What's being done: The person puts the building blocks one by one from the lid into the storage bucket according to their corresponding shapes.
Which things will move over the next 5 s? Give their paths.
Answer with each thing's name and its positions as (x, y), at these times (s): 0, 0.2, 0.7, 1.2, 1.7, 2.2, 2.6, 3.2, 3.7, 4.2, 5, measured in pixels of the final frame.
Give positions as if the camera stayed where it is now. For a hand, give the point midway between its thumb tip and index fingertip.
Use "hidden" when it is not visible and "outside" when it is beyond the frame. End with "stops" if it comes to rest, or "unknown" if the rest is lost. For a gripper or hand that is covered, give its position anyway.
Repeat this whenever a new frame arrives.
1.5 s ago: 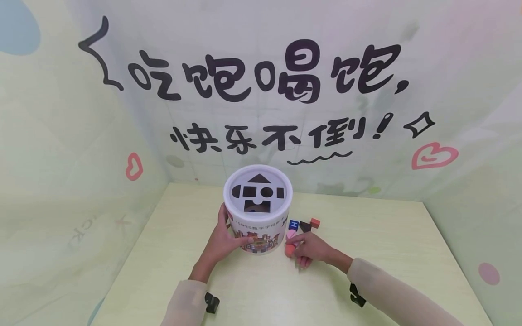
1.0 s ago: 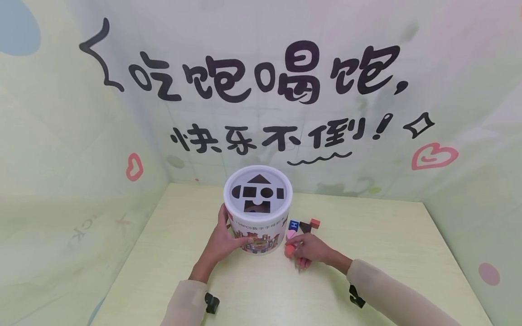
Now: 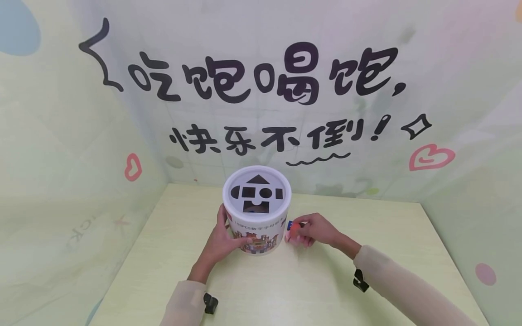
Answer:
orange-red cylinder block: (294, 230) (297, 220) (295, 209) (296, 201) (297, 193) (297, 188) (290, 189) (280, 190) (273, 189) (265, 188) hidden
right hand: (287, 229) (287, 220) (286, 208) (286, 201) (286, 194) (286, 188) (280, 188) (270, 189) (263, 189) (255, 189) (271, 182)

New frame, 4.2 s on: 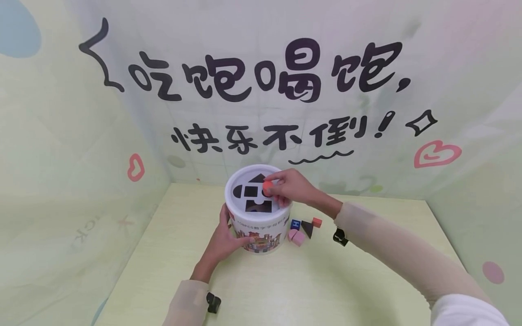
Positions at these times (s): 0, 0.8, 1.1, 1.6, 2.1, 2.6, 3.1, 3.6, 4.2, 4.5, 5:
right hand: (257, 188) (273, 182) (283, 181) (296, 183) (305, 191) (308, 200) (310, 210) (313, 222) (307, 224) (306, 225) (307, 219)

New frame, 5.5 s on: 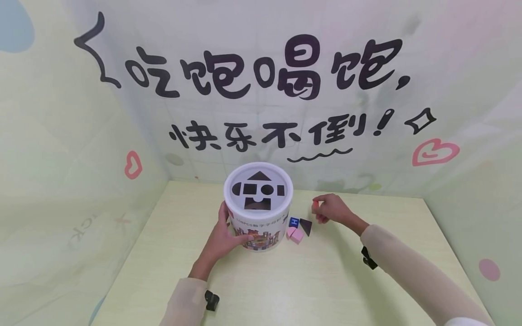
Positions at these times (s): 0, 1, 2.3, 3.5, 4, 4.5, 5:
red rectangular block: (315, 207) (308, 196) (286, 187) (284, 188) stops
right hand: (305, 205) (297, 195) (276, 187) (272, 188) (275, 188) (277, 190) (272, 187)

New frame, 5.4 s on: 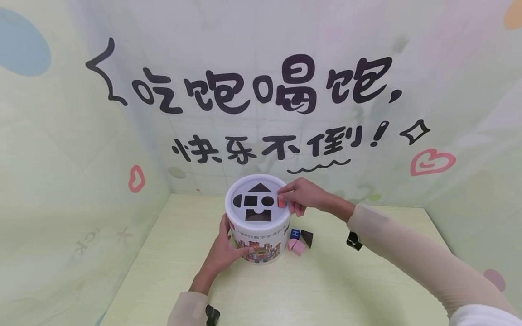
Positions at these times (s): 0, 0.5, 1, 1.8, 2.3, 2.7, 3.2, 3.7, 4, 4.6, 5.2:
right hand: (270, 198) (271, 198) (271, 199) (272, 200) (273, 195) (283, 188) (293, 195) (295, 213) (296, 222) (292, 241) (291, 247)

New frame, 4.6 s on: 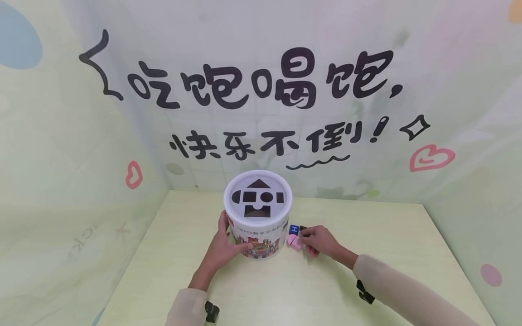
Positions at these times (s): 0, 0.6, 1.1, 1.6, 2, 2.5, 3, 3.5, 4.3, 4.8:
pink cube block: (296, 244) (297, 243) (297, 246) (292, 250) (286, 254) (282, 253) (277, 237) (268, 223) (265, 204) (263, 196)
right hand: (291, 238) (290, 244) (289, 247) (283, 252) (276, 257) (273, 255) (268, 238) (261, 225) (257, 205) (253, 200)

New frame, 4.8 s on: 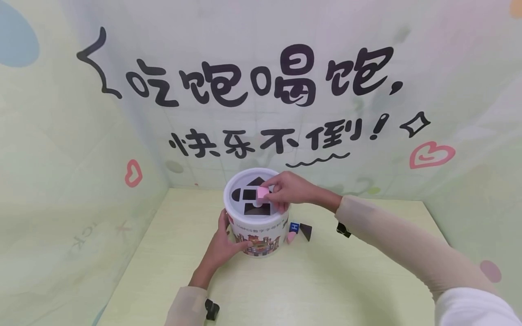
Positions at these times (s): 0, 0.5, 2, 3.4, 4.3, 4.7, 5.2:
right hand: (253, 198) (248, 194) (241, 192) (265, 182) (294, 190) (296, 197) (297, 211)

